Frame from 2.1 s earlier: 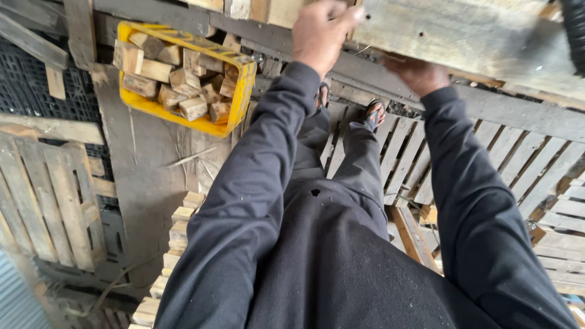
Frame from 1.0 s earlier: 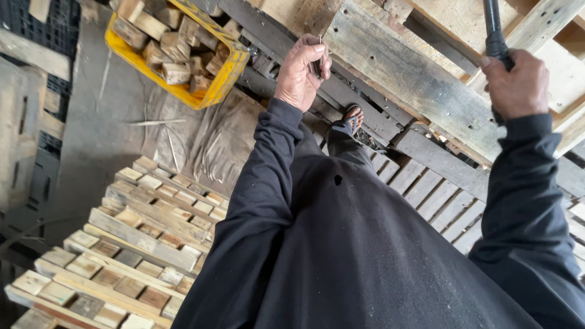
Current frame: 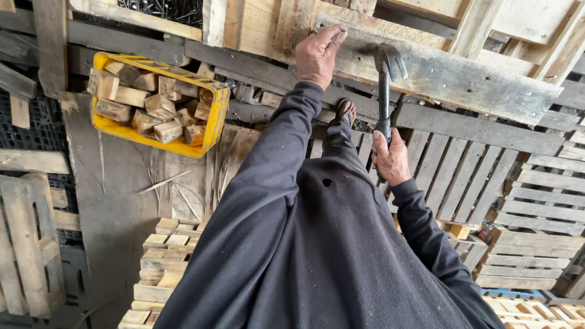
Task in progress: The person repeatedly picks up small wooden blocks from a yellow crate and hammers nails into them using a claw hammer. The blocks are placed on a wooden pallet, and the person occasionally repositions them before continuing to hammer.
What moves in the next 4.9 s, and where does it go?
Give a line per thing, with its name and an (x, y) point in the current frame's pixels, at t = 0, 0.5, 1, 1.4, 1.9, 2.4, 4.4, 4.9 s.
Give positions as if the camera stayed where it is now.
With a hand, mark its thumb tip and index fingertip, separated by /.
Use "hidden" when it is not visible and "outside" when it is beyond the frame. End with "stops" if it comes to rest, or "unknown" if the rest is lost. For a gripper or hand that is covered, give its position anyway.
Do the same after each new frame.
claw hammer: (384, 105) (395, 95) (412, 84) (392, 85) (378, 138) (395, 117) (419, 59) (448, 68)
left hand: (345, 31)/(344, 23) (347, 43)/(346, 33) (344, 39)/(342, 34) (340, 28)/(337, 29) unknown
right hand: (376, 132)/(378, 138) (387, 136)/(388, 141) (394, 131)/(394, 130) (385, 126)/(383, 133) (377, 164)/(375, 175) (387, 148)/(380, 156) (422, 40)/(412, 68) (451, 102)/(424, 100)

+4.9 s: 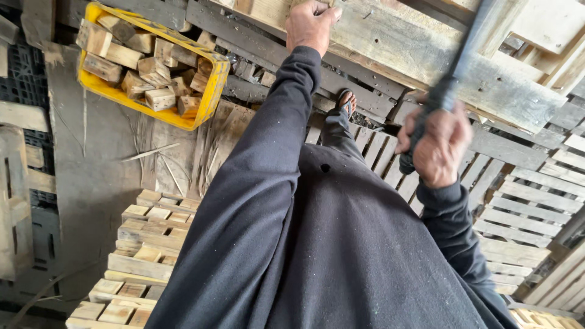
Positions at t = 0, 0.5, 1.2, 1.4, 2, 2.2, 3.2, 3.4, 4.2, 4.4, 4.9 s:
claw hammer: (457, 69) (521, 112) (417, 85) (397, 80) (397, 69) (380, 76) (375, 83) (373, 83) (385, 87) (375, 79) (416, 75)
bunch of nails: hidden hidden hidden hidden hidden hidden (305, 55) (305, 52) (338, 22) (341, 25) hidden
left hand: (337, 9)/(329, 15) (337, 13)/(330, 15) (342, 10)/(335, 15) (342, 13)/(334, 22) outside/(303, 11) (316, 3)/(313, 32) (305, 26)/(305, 36) (302, 22)/(308, 33) (342, 22)/(344, 15) (344, 27)/(347, 18) outside
right hand: (455, 103)/(429, 98) (503, 117)/(490, 117) outside/(579, 124) (404, 105)/(398, 112) (388, 107)/(388, 113) (378, 107)/(379, 111) (366, 115)/(366, 123) (363, 113)/(363, 120) (375, 125)/(371, 129) (368, 121)/(368, 125) (393, 122)/(390, 121)

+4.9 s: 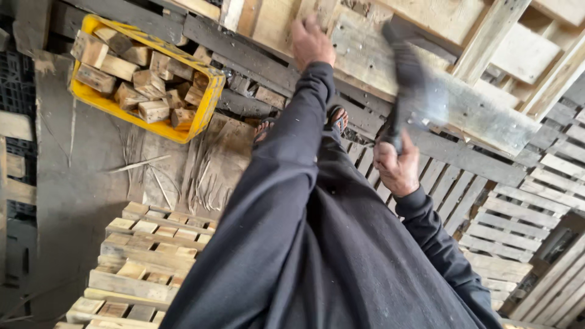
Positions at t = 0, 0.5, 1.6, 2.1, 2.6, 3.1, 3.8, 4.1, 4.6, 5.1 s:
claw hammer: (404, 96) (497, 151) (382, 101) (366, 99) (407, 66) outside outside outside hidden hidden
grey plank with blocks attached: (439, 90) (439, 90) (439, 90) (439, 90) (439, 90) (391, 104) (376, 99) (421, 76) (355, 110) (258, 159)
left hand: (305, 10)/(304, 15) (309, 26)/(309, 32) (310, 29)/(311, 36) (299, 8)/(306, 13) outside (375, 74)/(353, 80) (380, 84)/(375, 75) (449, 61)/(414, 49) (367, 105)/(344, 95) (256, 139)/(253, 147)
right hand: (383, 140)/(380, 138) (435, 136)/(416, 127) (389, 136)/(388, 141) (368, 129)/(368, 133) (392, 106)/(395, 108) (443, 36)/(461, 20) outside (449, 1)/outside (436, 101)/(441, 91) (290, 93)/(290, 83)

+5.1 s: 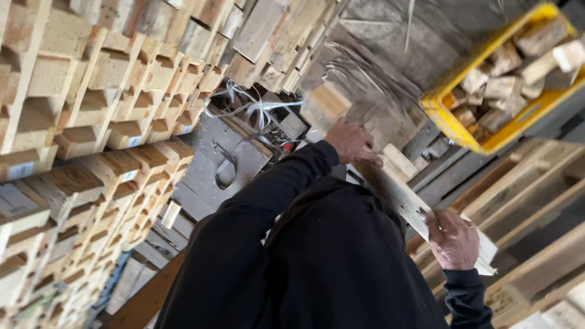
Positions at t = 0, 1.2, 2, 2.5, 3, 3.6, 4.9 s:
grey plank with blocks attached: (398, 185) (326, 24) (325, 21) (310, 37) (310, 37) (310, 37) hidden
pale wooden block with reddish grain: (569, 57) (569, 57) (569, 57) (569, 57) hidden hidden (554, 52)
left hand: (382, 158)/(365, 143) (323, 46)/(313, 14) (319, 38)/(300, 13) (355, 141)/(346, 129) (328, 133)/(333, 120) (340, 117)/(344, 94) (428, 58)/(450, 35)
right hand: (426, 214)/(433, 216) (461, 155)/(461, 150) (464, 170)/(462, 171) (389, 150)/(388, 150) (350, 156)/(348, 155) (332, 159)/(328, 156) (391, 93)/(390, 119)

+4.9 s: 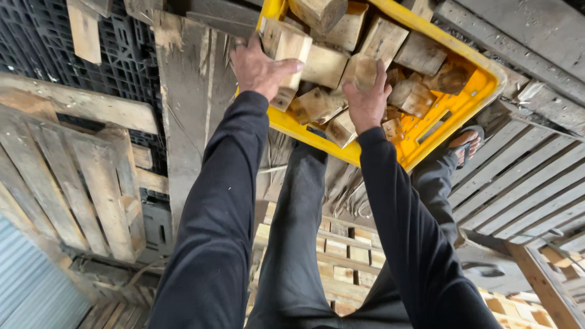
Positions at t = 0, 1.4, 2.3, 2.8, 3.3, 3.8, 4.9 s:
pale wooden block: (324, 66) hidden (287, 61) (276, 50) (303, 32) (483, 236) hidden
tan wooden block with dark knots: (315, 103) hidden (324, 101) (382, 121) (404, 129) (435, 140) hidden
right hand: (349, 86)/(385, 65) outside (326, 106)/(351, 74) (396, 127)/(404, 92) (331, 63)/(345, 17) (395, 195)/(430, 150) unknown

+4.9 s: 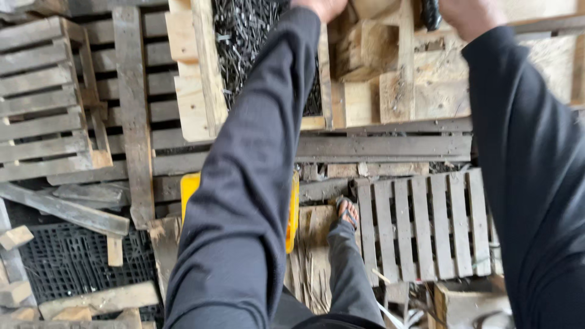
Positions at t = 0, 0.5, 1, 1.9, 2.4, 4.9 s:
light cream wooden block: (238, 230) (238, 230) (238, 230) (233, 208) (271, 213) hidden
dark brown wooden block: hidden (276, 226) (276, 226) (280, 231) (280, 239) hidden

